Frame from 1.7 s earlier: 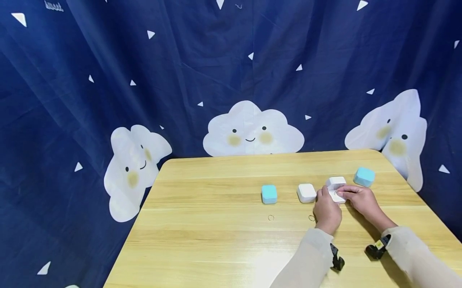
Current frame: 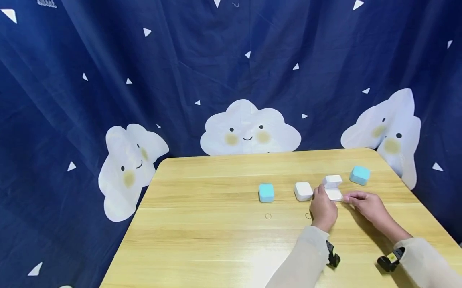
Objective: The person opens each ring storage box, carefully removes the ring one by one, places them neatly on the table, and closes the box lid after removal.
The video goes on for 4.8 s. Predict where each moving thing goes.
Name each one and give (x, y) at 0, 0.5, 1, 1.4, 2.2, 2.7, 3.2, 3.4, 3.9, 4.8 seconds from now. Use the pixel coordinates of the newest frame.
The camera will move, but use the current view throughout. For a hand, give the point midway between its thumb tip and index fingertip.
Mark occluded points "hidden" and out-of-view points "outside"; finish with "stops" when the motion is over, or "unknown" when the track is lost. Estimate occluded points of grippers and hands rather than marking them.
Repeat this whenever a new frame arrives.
thin metal ring: (343, 199) (340, 209) (340, 213) stops
right hand: (345, 198) (342, 208) (341, 211) (341, 212) (342, 200) (345, 184) (341, 176) (338, 174) (334, 174) (333, 178)

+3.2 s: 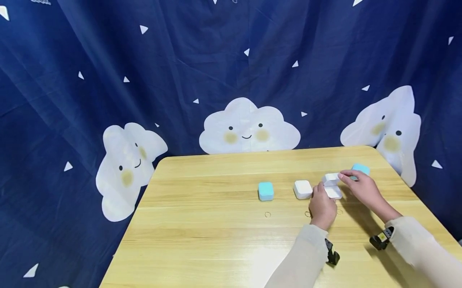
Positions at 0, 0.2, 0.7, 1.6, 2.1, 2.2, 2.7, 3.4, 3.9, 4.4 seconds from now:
right hand: (341, 174) (338, 173) (333, 173) (333, 176) (334, 179) (334, 179) (335, 183) (336, 187) stops

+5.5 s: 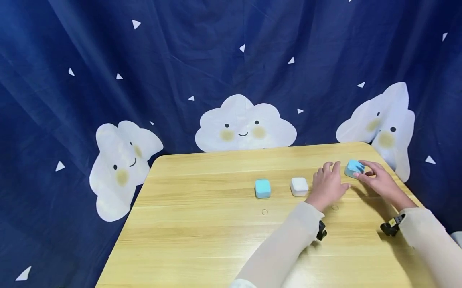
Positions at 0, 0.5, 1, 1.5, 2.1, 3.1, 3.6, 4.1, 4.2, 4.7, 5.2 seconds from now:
light blue ring box: (354, 169) (355, 169) (350, 169) (334, 168) (321, 167) (300, 166) (288, 166) (274, 166) (271, 166) (258, 166) (251, 169)
left hand: (346, 174) (341, 168) (334, 166) (323, 165) (316, 166) (296, 166) (284, 166) (270, 167) (267, 167) (255, 169) (248, 170)
right hand: (358, 167) (358, 166) (354, 168) (337, 166) (323, 166) (302, 165) (289, 166) (275, 165) (273, 165) (260, 167) (252, 170)

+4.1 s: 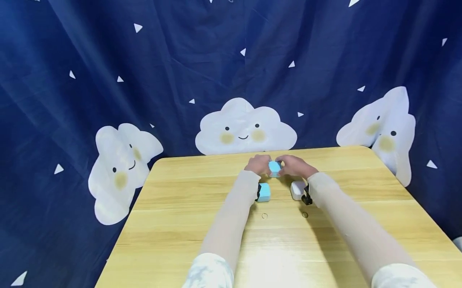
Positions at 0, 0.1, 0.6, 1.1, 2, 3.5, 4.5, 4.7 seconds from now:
light blue ring box: (274, 169) (271, 169) (259, 169) (252, 172) (233, 180) (226, 194) stops
left hand: (270, 170) (267, 171) (255, 172) (248, 173) (230, 181) (222, 195) stops
right hand: (276, 169) (273, 168) (260, 170) (253, 173) (234, 181) (226, 193) stops

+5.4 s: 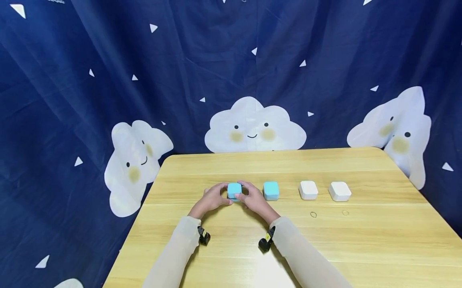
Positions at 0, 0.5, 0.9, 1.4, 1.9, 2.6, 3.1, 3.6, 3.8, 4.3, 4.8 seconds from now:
right hand: (235, 188) (235, 185) (235, 183) (235, 180) (235, 180) (242, 178) (233, 190) (233, 194) stops

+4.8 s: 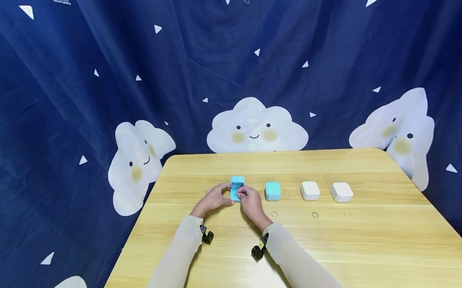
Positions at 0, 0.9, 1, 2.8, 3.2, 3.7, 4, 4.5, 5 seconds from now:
thin metal ring: (238, 194) (238, 196) (237, 197) (233, 215) stops
right hand: (236, 194) (236, 198) (236, 200) (231, 211) (233, 195) (239, 179) stops

